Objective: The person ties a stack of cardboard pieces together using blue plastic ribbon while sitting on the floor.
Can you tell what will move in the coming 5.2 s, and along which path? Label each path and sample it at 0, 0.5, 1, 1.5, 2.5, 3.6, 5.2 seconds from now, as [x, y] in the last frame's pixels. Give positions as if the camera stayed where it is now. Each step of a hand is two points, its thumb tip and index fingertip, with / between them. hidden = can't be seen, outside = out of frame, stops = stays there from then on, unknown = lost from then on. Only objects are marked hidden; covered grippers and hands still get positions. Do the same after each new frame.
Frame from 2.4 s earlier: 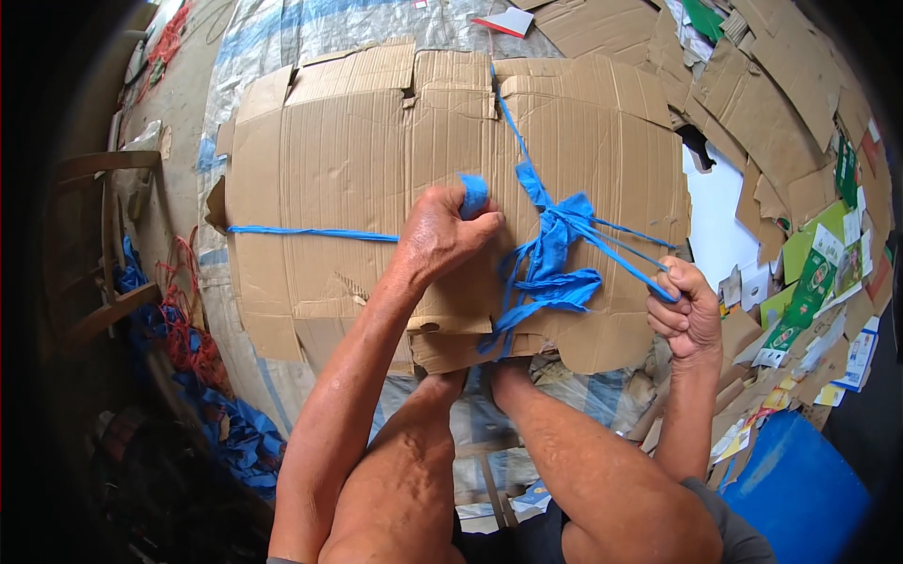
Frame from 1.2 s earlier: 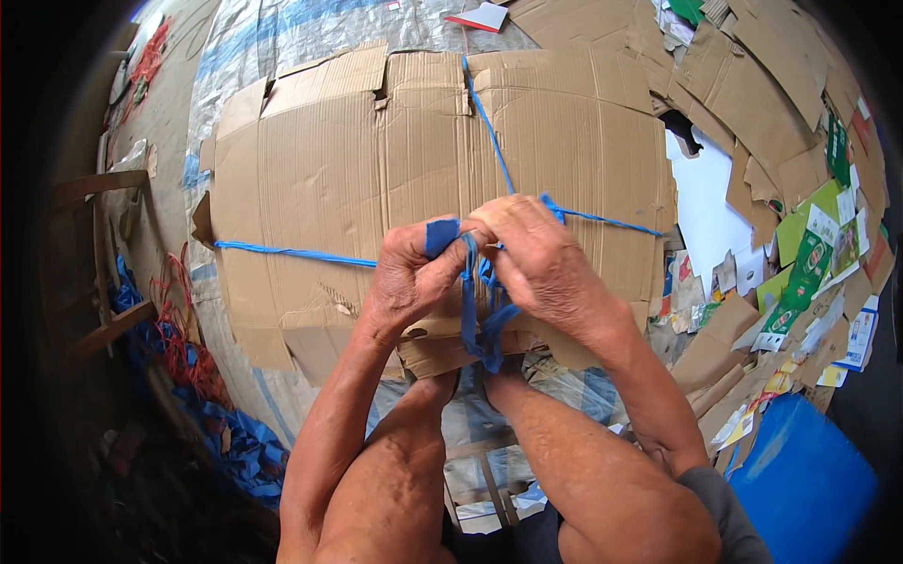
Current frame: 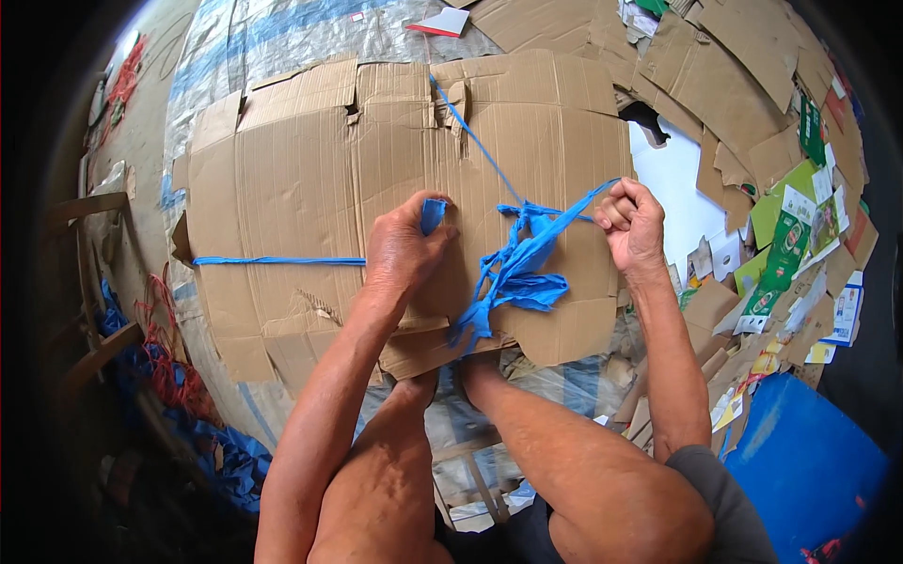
blue plastic ribbon: [533, 243] [529, 234] [477, 217] [481, 219] [418, 186] [299, 172] [326, 225]
left hand: [447, 231]/[442, 206] [449, 229]/[447, 205] [433, 209]/[439, 214] [435, 213]/[442, 223] [404, 216]/[400, 189] [345, 246]/[322, 215] [327, 219]/[323, 221]
right hand: [626, 181]/[620, 197] [627, 160]/[614, 180] [558, 85]/[538, 101] [514, 74]/[483, 91] [435, 158]/[435, 172] [247, 251]/[293, 235] [371, 233]/[395, 211]

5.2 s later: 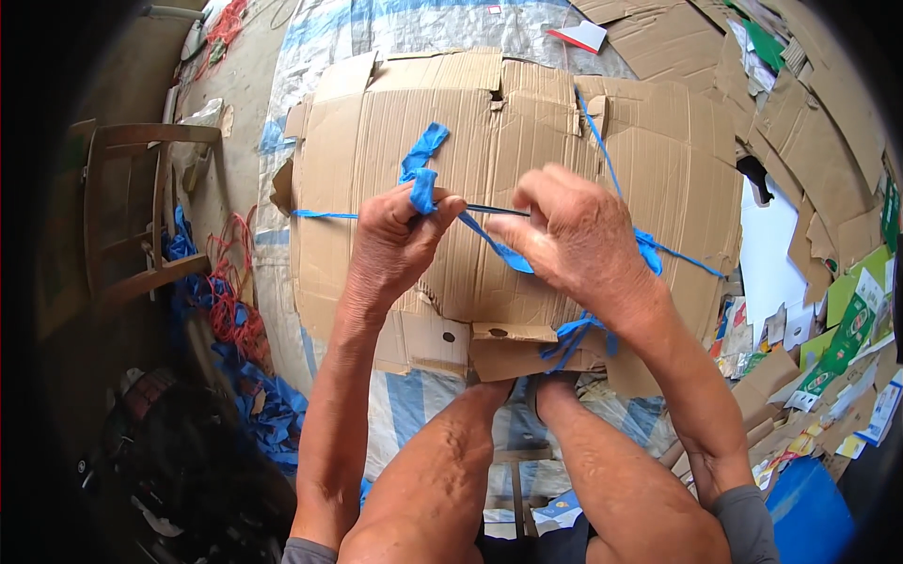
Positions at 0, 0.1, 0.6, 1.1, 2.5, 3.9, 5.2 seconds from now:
left hand: [459, 206]/[453, 207] [463, 202]/[449, 205] [461, 205]/[455, 203] [379, 130]/[407, 188] [467, 202]/[450, 212] [471, 220]/[472, 212] [469, 220]/[462, 214]
right hand: [507, 232]/[532, 216] [492, 202]/[506, 203] [466, 175]/[458, 182] [504, 125]/[484, 112] [561, 147]/[548, 144] [502, 211]/[509, 214] [508, 154]/[495, 151]

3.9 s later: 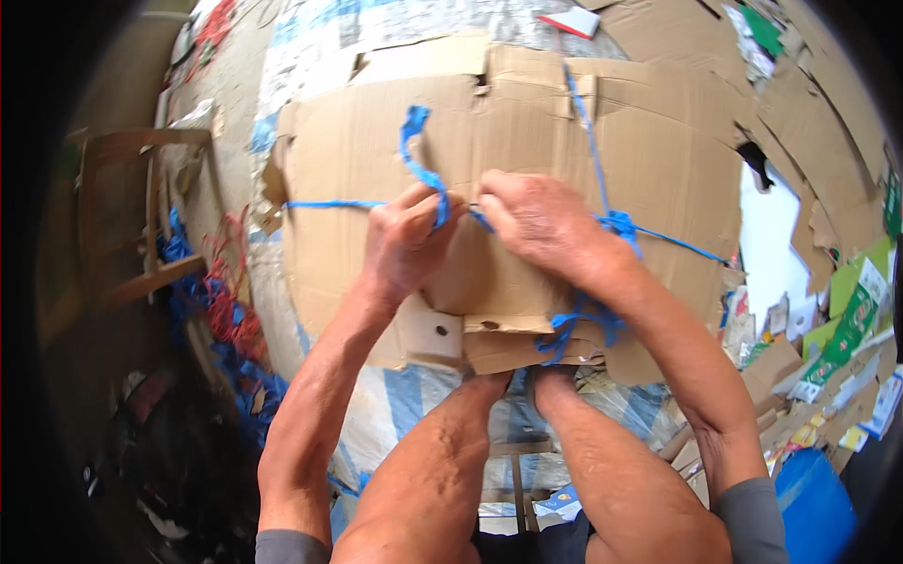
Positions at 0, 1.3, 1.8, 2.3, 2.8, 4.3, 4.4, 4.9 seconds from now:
blue plastic ribbon: [459, 209] [444, 206] [440, 164] [441, 210] [453, 201] [448, 193] [442, 191] [450, 188]
left hand: [459, 212]/[459, 204] [456, 212]/[449, 207] [436, 139]/[449, 194] [320, 209]/[294, 212] [313, 214]/[282, 203] [439, 205]/[448, 231] [437, 210]/[446, 229] [452, 208]/[464, 213]
right hand: [490, 202]/[497, 204] [492, 143]/[479, 141] [444, 220]/[447, 219] [448, 213]/[463, 225] [459, 198]/[468, 210] [690, 211]/[692, 202] [688, 211]/[690, 202] [469, 229]/[469, 216]

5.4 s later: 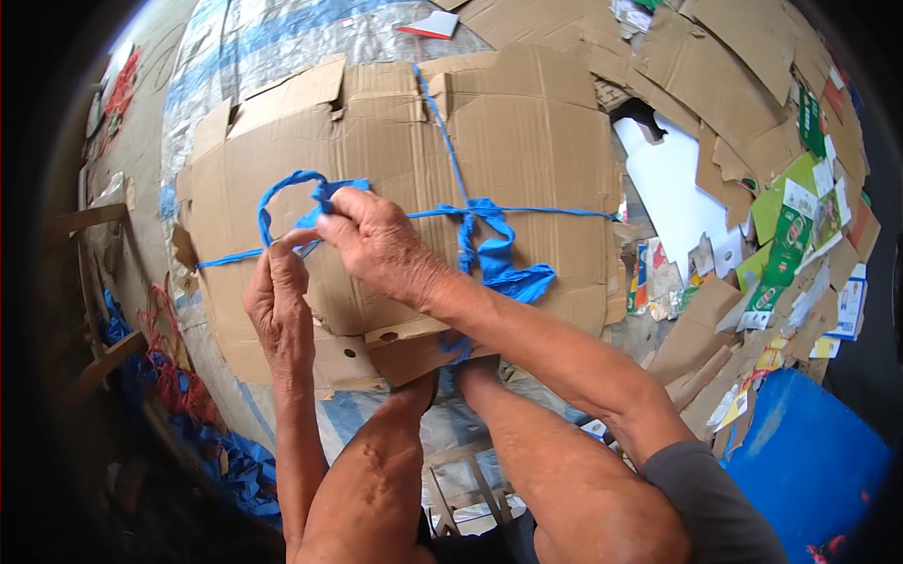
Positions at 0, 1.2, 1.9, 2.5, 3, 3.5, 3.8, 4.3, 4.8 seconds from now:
blue plastic ribbon: [313, 223] [315, 226] [303, 225] [333, 210] [338, 211] [323, 213] [327, 206] [343, 232] [345, 235]
left hand: [284, 246]/[310, 235] [259, 198]/[266, 239] [195, 117]/[216, 150] [341, 231]/[344, 237] [337, 221]/[337, 241] [352, 225]/[349, 230] [369, 269]/[344, 233] [339, 233]/[353, 237] [348, 248]/[348, 233]
right hand: [326, 226]/[336, 229] [349, 159]/[361, 190] [314, 222]/[322, 230] [330, 208]/[337, 219] [342, 181]/[347, 201] [303, 205]/[316, 220] [281, 301]/[293, 264] [360, 246]/[378, 240] [383, 229]/[382, 222]

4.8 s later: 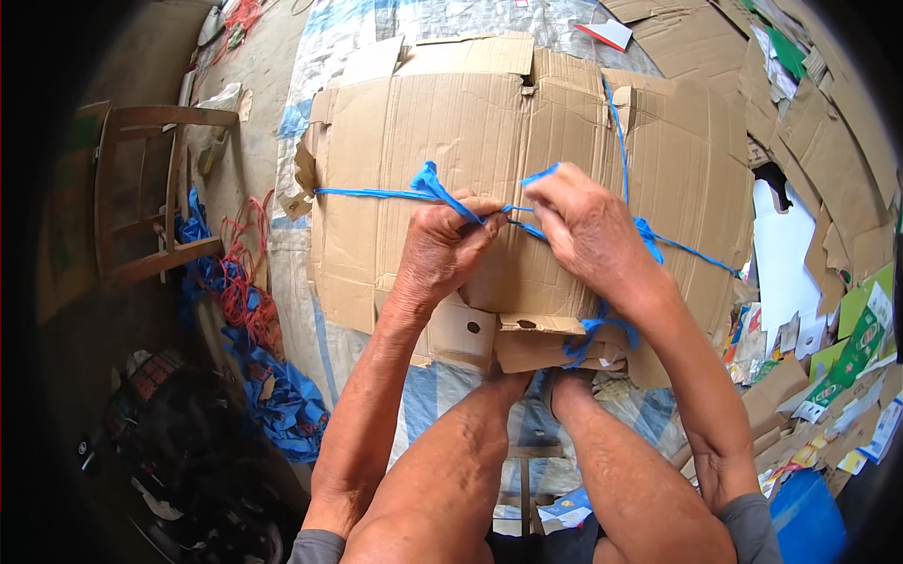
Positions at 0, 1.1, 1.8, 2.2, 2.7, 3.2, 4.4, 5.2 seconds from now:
blue plastic ribbon: [505, 210] [505, 186] [508, 201] stops
left hand: [500, 224]/[503, 209] [492, 193]/[491, 187] [474, 237]/[463, 220] [434, 367]/[431, 360] [498, 418]/[497, 408] [566, 446]/[568, 434] [385, 470]/[392, 456] [379, 494]/[390, 477]
right hand: [545, 217]/[545, 209] [522, 179]/[519, 175] [576, 191]/[570, 180] [653, 361]/[653, 356] [662, 429]/[656, 421] [673, 452]/[662, 440] [621, 461]/[613, 456] [618, 451]/[618, 450]

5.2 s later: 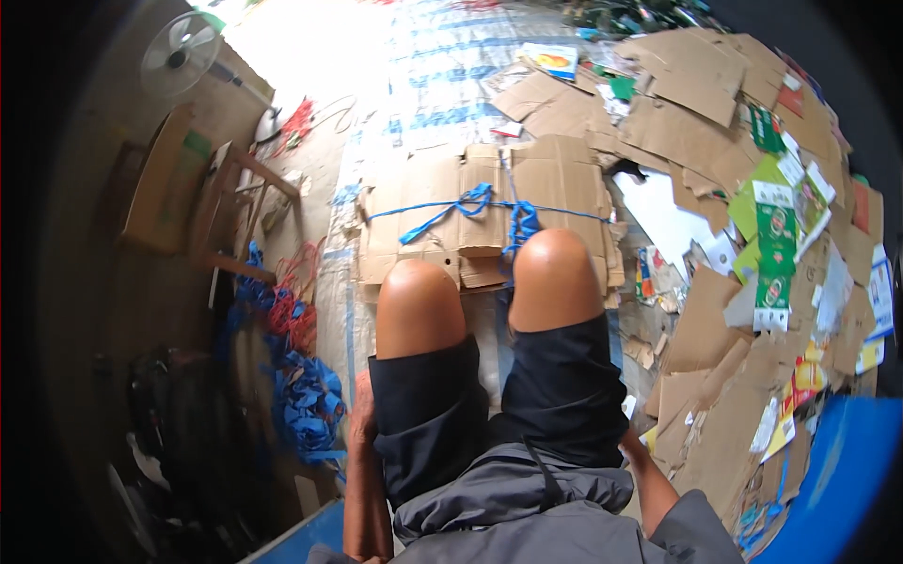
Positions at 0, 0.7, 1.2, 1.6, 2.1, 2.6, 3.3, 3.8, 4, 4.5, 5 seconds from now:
left hand: [380, 380]/[390, 378] [369, 368]/[383, 363] [378, 306]/[357, 283] [417, 288]/[405, 273] [414, 288]/[402, 274] [407, 289]/[398, 275] [390, 290]/[385, 278] [392, 292]/[385, 277] [395, 292]/[388, 278] [367, 300]/[390, 298] [447, 319]/[449, 308]
right hand: [603, 426]/[605, 430] [621, 391]/[623, 397] [670, 323]/[662, 326] [629, 262]/[641, 240] [621, 264]/[634, 239] [625, 272]/[640, 244] [609, 278]/[622, 247] [587, 263]/[595, 242] [594, 271]/[602, 250] [602, 273]/[603, 253] [572, 285]/[574, 263]

